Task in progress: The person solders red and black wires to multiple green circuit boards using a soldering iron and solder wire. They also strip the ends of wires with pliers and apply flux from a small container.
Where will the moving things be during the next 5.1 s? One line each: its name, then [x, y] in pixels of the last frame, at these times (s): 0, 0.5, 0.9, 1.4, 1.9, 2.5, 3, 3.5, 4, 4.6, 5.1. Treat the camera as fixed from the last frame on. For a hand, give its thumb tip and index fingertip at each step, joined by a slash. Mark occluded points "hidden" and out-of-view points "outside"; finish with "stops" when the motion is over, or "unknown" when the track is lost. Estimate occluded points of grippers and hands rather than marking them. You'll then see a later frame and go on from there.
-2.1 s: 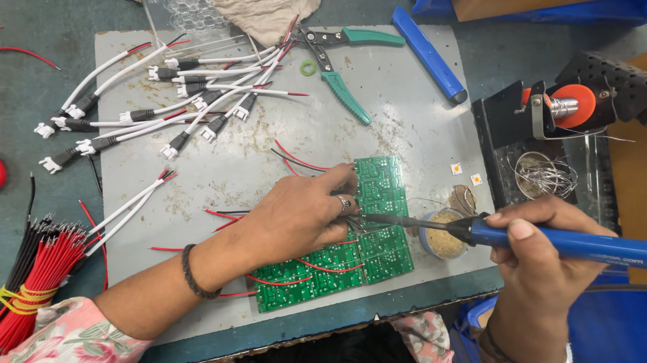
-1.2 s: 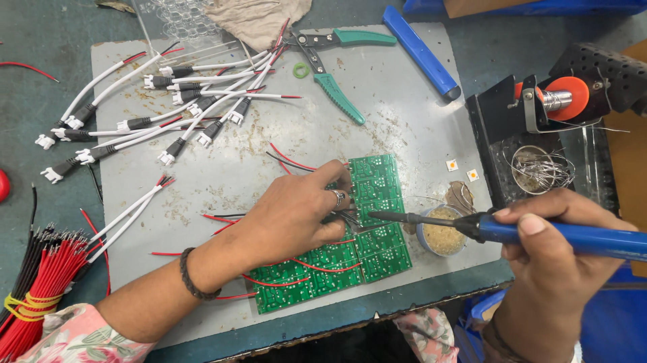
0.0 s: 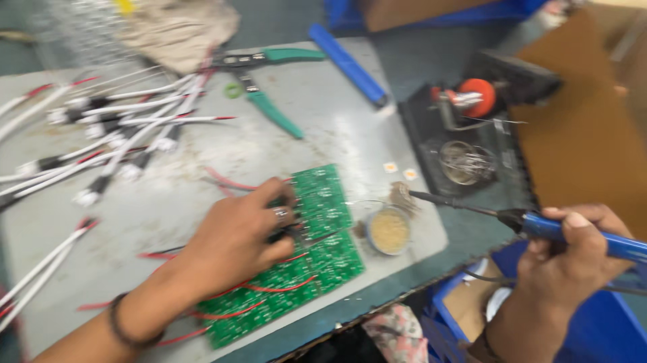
blue soldering iron: [534, 224] [536, 230] [529, 227] [538, 222] [541, 221] [546, 220] [530, 228] [524, 234] [489, 240] [451, 248] [432, 257]
bunch of short black wires: [286, 233] [288, 226] [288, 228] [283, 227] [277, 223] [265, 233] [298, 244] [277, 274] [281, 285] [287, 285] [291, 284]
left hand: [289, 244]/[289, 229] [299, 238]/[296, 219] [300, 240]/[297, 219] [285, 241]/[294, 224] [289, 231]/[293, 222] [274, 239]/[279, 225] [307, 250]/[315, 234] [291, 277]/[287, 265] [296, 283]/[288, 275] [294, 290]/[292, 276] [294, 290]/[293, 277]
right hand: [574, 226]/[559, 232] [567, 220]/[557, 223] [561, 216]/[547, 222] [570, 209]/[558, 213] [571, 209]/[556, 218] [568, 215]/[552, 218] [550, 214]/[536, 219] [552, 230]/[526, 235] [519, 232]/[495, 241] [486, 244]/[458, 244] [460, 251]/[441, 246]

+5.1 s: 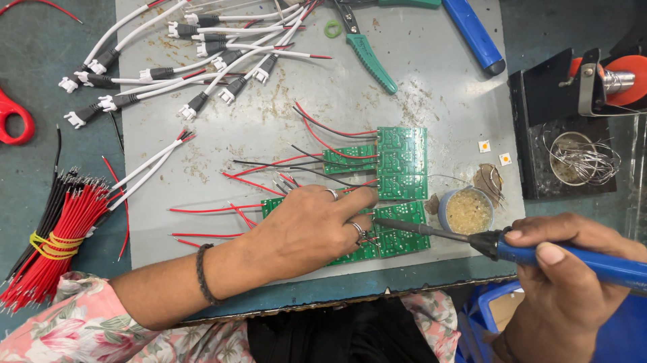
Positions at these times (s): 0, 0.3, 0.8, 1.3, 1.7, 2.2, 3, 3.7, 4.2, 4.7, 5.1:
blue soldering iron: [512, 248] [514, 249] [510, 243] [508, 239] [522, 241] [546, 245] outside outside outside outside outside
bunch of short black wires: [349, 231] [347, 231] [344, 231] [344, 230] [346, 230] [347, 230] [353, 224] [359, 220] [364, 217] [372, 227] [362, 234]
square green circuit board panel: [401, 229] [401, 229] [401, 229] [401, 229] [401, 229] [401, 229] [401, 229] [401, 229] [410, 216] stops
left hand: [351, 238]/[353, 225] [350, 238]/[350, 226] [352, 238]/[346, 230] [348, 235]/[347, 227] [346, 233]/[345, 227] [346, 232]/[344, 225] [350, 229]/[351, 215] [355, 227]/[365, 209] [355, 223]/[371, 212] [360, 237]/[386, 218] [370, 233]/[372, 220]
right hand: [553, 251]/[527, 239] [526, 242]/[549, 254] [551, 243]/[532, 241] [550, 240]/[524, 228] [564, 241]/[552, 242] [546, 240]/[586, 245] outside outside outside outside outside

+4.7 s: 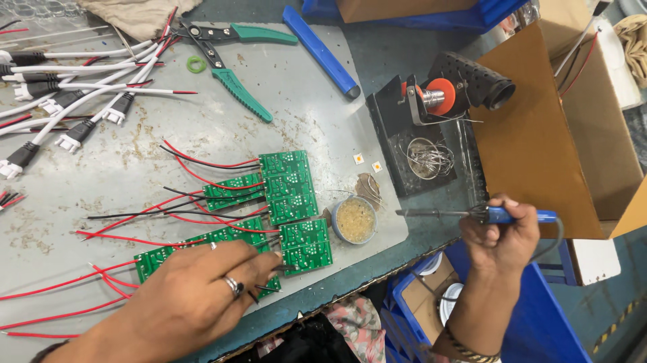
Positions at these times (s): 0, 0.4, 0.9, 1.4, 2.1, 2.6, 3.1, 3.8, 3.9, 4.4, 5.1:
blue soldering iron: [495, 215] [484, 219] [475, 234] [465, 238] [424, 256] [408, 261] [408, 262] [398, 262] [400, 260] [406, 260] [409, 258]
bunch of short black wires: [265, 274] [255, 286] [257, 291] [267, 293] [269, 290] stops
left hand: [255, 288]/[276, 262] [263, 281]/[262, 268] [267, 289]/[263, 280] [261, 288]/[266, 273] [259, 293]/[269, 274] [260, 290]/[269, 276] [259, 294]/[256, 283] [260, 292]/[253, 284] stops
right hand: [516, 203]/[499, 208] [501, 208]/[483, 213] [499, 227]/[481, 240] [490, 233]/[474, 247] [457, 252]/[435, 250] [432, 256]/[429, 253] [425, 256]/[429, 260] [418, 257]/[415, 245] [428, 261]/[413, 247] [433, 257]/[421, 244] [437, 258]/[422, 244]

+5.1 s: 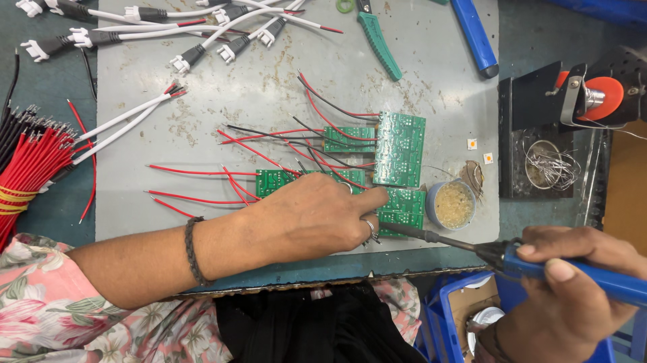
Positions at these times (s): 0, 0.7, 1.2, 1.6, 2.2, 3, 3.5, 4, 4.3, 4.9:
blue soldering iron: [519, 260] [521, 257] outside [635, 246] [640, 249] [519, 255] [538, 254] [530, 254] [531, 253] [569, 248]
left hand: [356, 231]/[347, 221] [355, 228]/[350, 221] [353, 225]/[358, 218] [350, 219]/[371, 210] [348, 219]/[370, 209] [359, 226]/[358, 219] [358, 227]/[355, 219] [358, 225]/[354, 218] [358, 225]/[355, 217] [358, 224]/[359, 214]
right hand: [560, 271]/[540, 251] [555, 265]/[557, 266] outside outside outside [568, 264]/[536, 249] [572, 251]/[579, 257] [579, 259]/[556, 255] [579, 260]/[558, 256] [615, 265]/[577, 254]

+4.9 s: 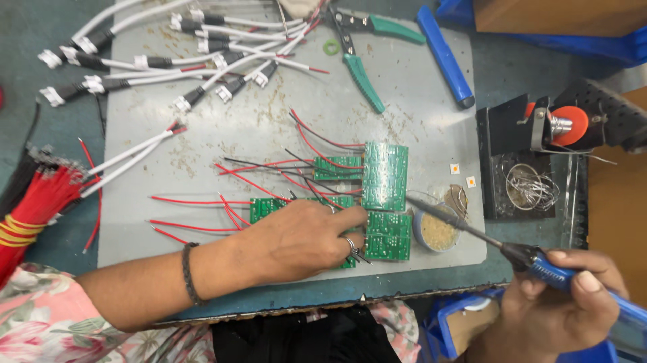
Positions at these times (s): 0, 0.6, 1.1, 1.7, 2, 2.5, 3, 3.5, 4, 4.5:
blue soldering iron: [546, 270] [494, 241] [495, 257] [402, 261] [410, 235] [413, 245] [369, 223] [422, 240] [512, 283] [531, 221]
bunch of short black wires: [357, 255] [354, 286] [286, 172] [261, 259] [263, 263] [253, 260] [259, 280] [272, 264] [276, 272] [282, 274]
long green circuit board panel: [385, 175] [385, 175] [385, 175] [385, 175] [394, 161] [399, 157] stops
square green circuit board panel: [388, 236] [388, 236] [388, 236] [393, 225] [393, 207] [406, 217] stops
large green circuit board panel: [303, 232] [303, 232] [303, 232] [309, 230] [310, 234] [307, 275] [305, 273] [313, 274] [315, 270] [317, 267]
small green circuit board: [338, 168] [338, 168] [338, 168] [338, 168] [343, 163] [350, 160] stops
left hand: [344, 255]/[345, 245] [344, 293]/[360, 279] [293, 181]/[318, 150] [274, 258]/[269, 251] [264, 264]/[261, 253] [267, 268]/[275, 256] [260, 288]/[255, 276] [278, 269]/[273, 259] [289, 267]/[279, 257] [288, 276]/[281, 259]
right hand: [589, 285]/[554, 276] [512, 285]/[508, 254] [500, 293]/[504, 272] [372, 293]/[386, 275] [377, 267]/[395, 248] [369, 261]/[401, 254] [339, 244]/[352, 240] [391, 258]/[416, 251] [493, 309]/[517, 289] [524, 299]/[508, 292]

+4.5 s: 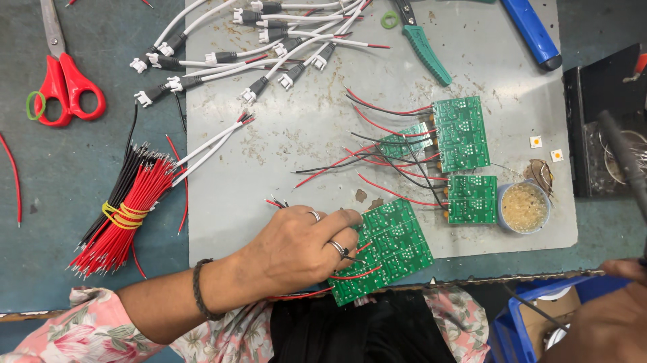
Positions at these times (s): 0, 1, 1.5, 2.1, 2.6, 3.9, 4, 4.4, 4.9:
blue soldering iron: [639, 197] outside outside [630, 237] [600, 221] [627, 233] [625, 233] [619, 230] [624, 231]
bunch of short black wires: [345, 256] [347, 247] [345, 247] [344, 254] [346, 254] [543, 171] [540, 168] [526, 172] [528, 172]
left hand: [350, 257]/[342, 241] [354, 238]/[356, 230] [357, 239]/[355, 230] [355, 255]/[345, 244] [351, 258]/[340, 247] [552, 193]/[537, 182] [546, 190]/[531, 179] [530, 190]/[516, 182] [530, 191]/[517, 183]
right hand: [630, 289]/[607, 281] outside outside [550, 291]/[537, 278] [458, 312]/[436, 286] outside/[631, 229] outside/[631, 230] [644, 250]/[626, 230] outside/[631, 230]

